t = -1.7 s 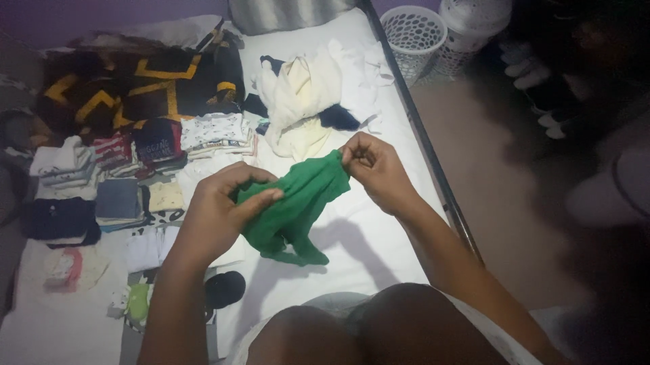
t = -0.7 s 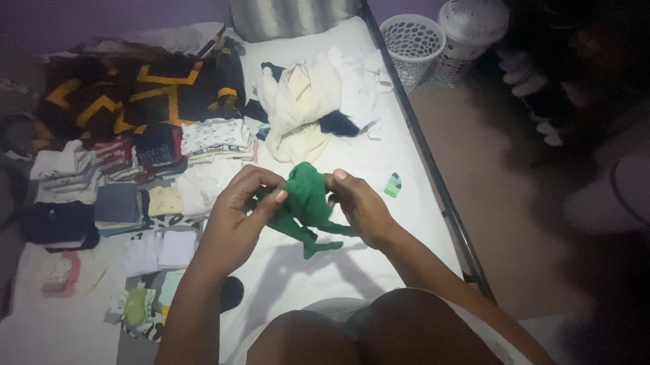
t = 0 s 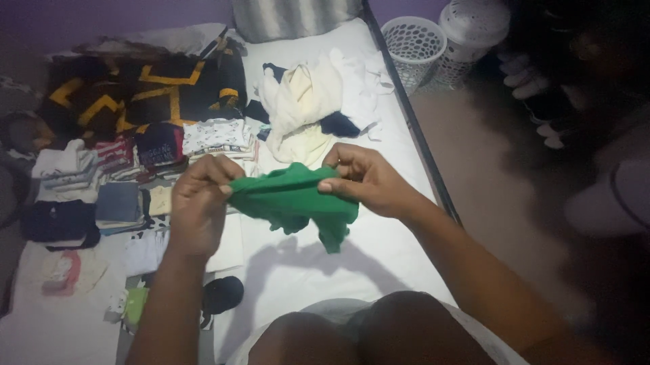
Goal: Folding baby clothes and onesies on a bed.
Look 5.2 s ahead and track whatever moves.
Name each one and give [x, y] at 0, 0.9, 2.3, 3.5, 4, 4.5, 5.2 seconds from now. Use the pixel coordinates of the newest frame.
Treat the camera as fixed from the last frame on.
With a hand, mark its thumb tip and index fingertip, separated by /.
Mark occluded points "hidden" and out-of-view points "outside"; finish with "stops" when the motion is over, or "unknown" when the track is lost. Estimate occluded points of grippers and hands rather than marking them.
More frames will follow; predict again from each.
green long-sleeved baby onesie: [295, 198] [288, 191] [314, 211] [325, 191] [330, 220] [328, 212] [335, 216]
left hand: [228, 190]/[221, 191] [247, 215]/[238, 189] [299, 215]/[292, 207] [285, 212]/[293, 205] [309, 277]/[306, 266] [322, 215]/[312, 195] [319, 255]/[321, 240]
right hand: [324, 188]/[329, 182] [341, 181]/[334, 151] [319, 191]/[333, 191] [363, 187]/[355, 188] [368, 226]/[360, 225] [333, 202]/[340, 180] [349, 234]/[345, 229]

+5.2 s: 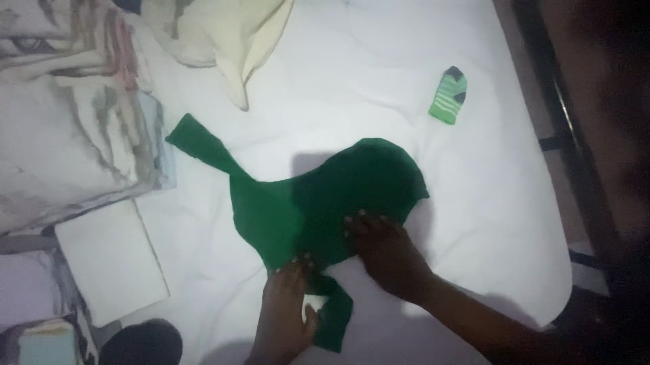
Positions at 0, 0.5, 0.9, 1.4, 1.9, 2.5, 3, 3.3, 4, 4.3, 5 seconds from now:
green long-sleeved baby onesie: [327, 207] [324, 206] [318, 204] [317, 197] [310, 199] [315, 199] [309, 195] [314, 195] [314, 209] stops
left hand: [308, 303]/[306, 264] [290, 298]/[295, 281] [265, 246]/[268, 241] [266, 241]/[267, 226] [269, 247]/[263, 228] [266, 259]/[261, 248] [288, 249]/[273, 233] [293, 242]/[274, 243] [254, 207]/[225, 198] [246, 186]/[235, 184] [237, 232]/[234, 217]
right hand: [360, 252]/[349, 236] [390, 244]/[385, 242] [375, 215]/[373, 211] [285, 270]/[298, 236] [331, 211]/[347, 184] [347, 218]/[358, 206] [349, 215]/[365, 187] [369, 220]/[373, 213] [338, 191]/[331, 171] [331, 146]/[328, 145] [221, 207]/[225, 182]

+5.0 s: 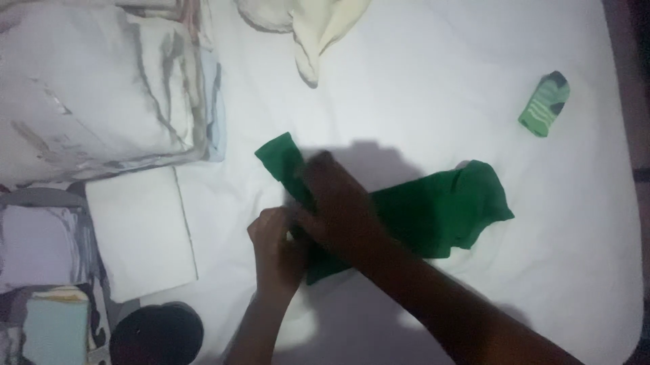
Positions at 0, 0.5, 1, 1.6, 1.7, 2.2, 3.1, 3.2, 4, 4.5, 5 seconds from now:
green long-sleeved baby onesie: [398, 223] [399, 217] [398, 221] [416, 215] [419, 218] [411, 220] [384, 217] [381, 217] [372, 220] [332, 228] [304, 230]
left hand: [298, 232]/[300, 216] [306, 226]/[305, 209] [321, 211]/[321, 210] [385, 235]/[382, 194] [384, 230]/[382, 192] [408, 239]/[389, 189] [409, 214]/[402, 210] [401, 212]/[393, 211] [389, 228]/[378, 214] [317, 224]/[323, 223] [310, 247]/[286, 229]
right hand: [294, 206]/[303, 178] [337, 208]/[336, 193] [428, 220]/[429, 214] [378, 232]/[385, 201] [368, 224]/[383, 184] [487, 197]/[530, 164] [425, 258]/[425, 233] [441, 251]/[438, 225] [412, 229]/[433, 204] [341, 273]/[338, 240] [313, 245]/[319, 199]

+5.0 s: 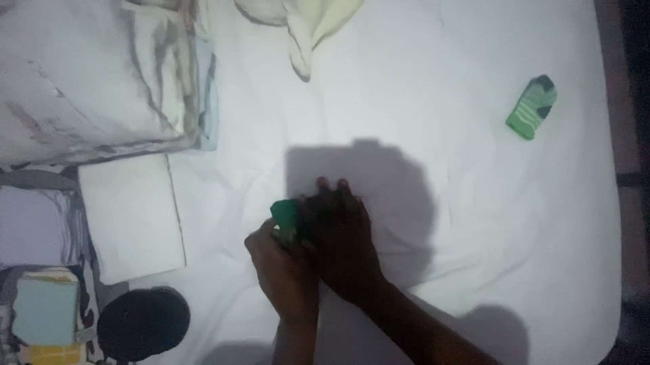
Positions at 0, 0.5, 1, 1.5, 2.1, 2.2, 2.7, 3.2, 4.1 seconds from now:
green long-sleeved baby onesie: [292, 221] [279, 261] [315, 290] [137, 294] outside outside outside outside outside
left hand: [298, 238]/[274, 220] [259, 256]/[284, 245] [281, 261]/[304, 233] [149, 249]/[172, 236] outside outside outside outside outside
right hand: [301, 236]/[309, 190] [287, 278]/[296, 275] [351, 227]/[337, 221] [195, 232]/[212, 221] outside outside outside outside outside

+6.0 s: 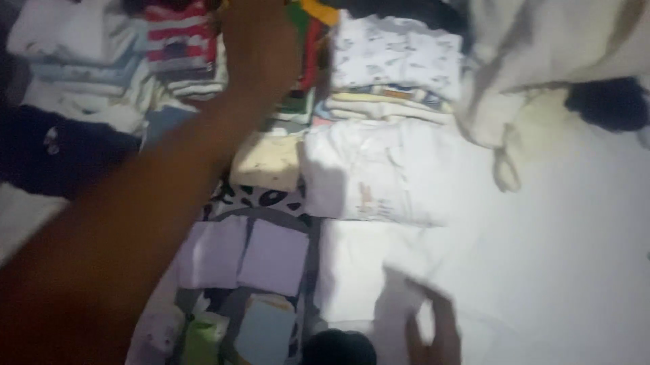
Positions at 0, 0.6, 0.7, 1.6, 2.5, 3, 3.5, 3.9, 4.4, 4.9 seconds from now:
green long-sleeved baby onesie: [295, 25] [280, 28] stops
pale yellow baby sleepsuit: [536, 120] [548, 130] [555, 136] [611, 298] [556, 312] [532, 319] [564, 363] outside [600, 354] outside
fluffy cream baby garment: [543, 41] [543, 41] [543, 41] [543, 41] outside hidden hidden hidden hidden hidden
left hand: [286, 26]/outside outside/[515, 358] outside/[537, 360] [586, 271]/[565, 246] unknown

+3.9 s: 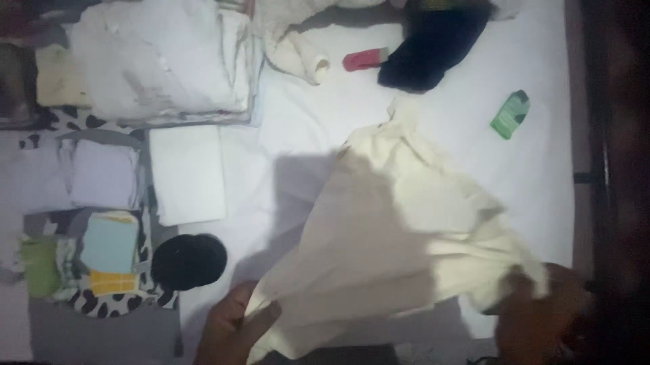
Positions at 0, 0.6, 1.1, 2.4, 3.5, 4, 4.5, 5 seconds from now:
pale yellow baby sleepsuit: [391, 235] [384, 221] [431, 314] hidden hidden hidden hidden hidden
left hand: [283, 306]/[282, 297] [309, 224]/[305, 224] [300, 242]/[300, 227] unknown
right hand: [508, 274]/[515, 277] [448, 205]/[470, 184] [500, 228]/[522, 210] unknown

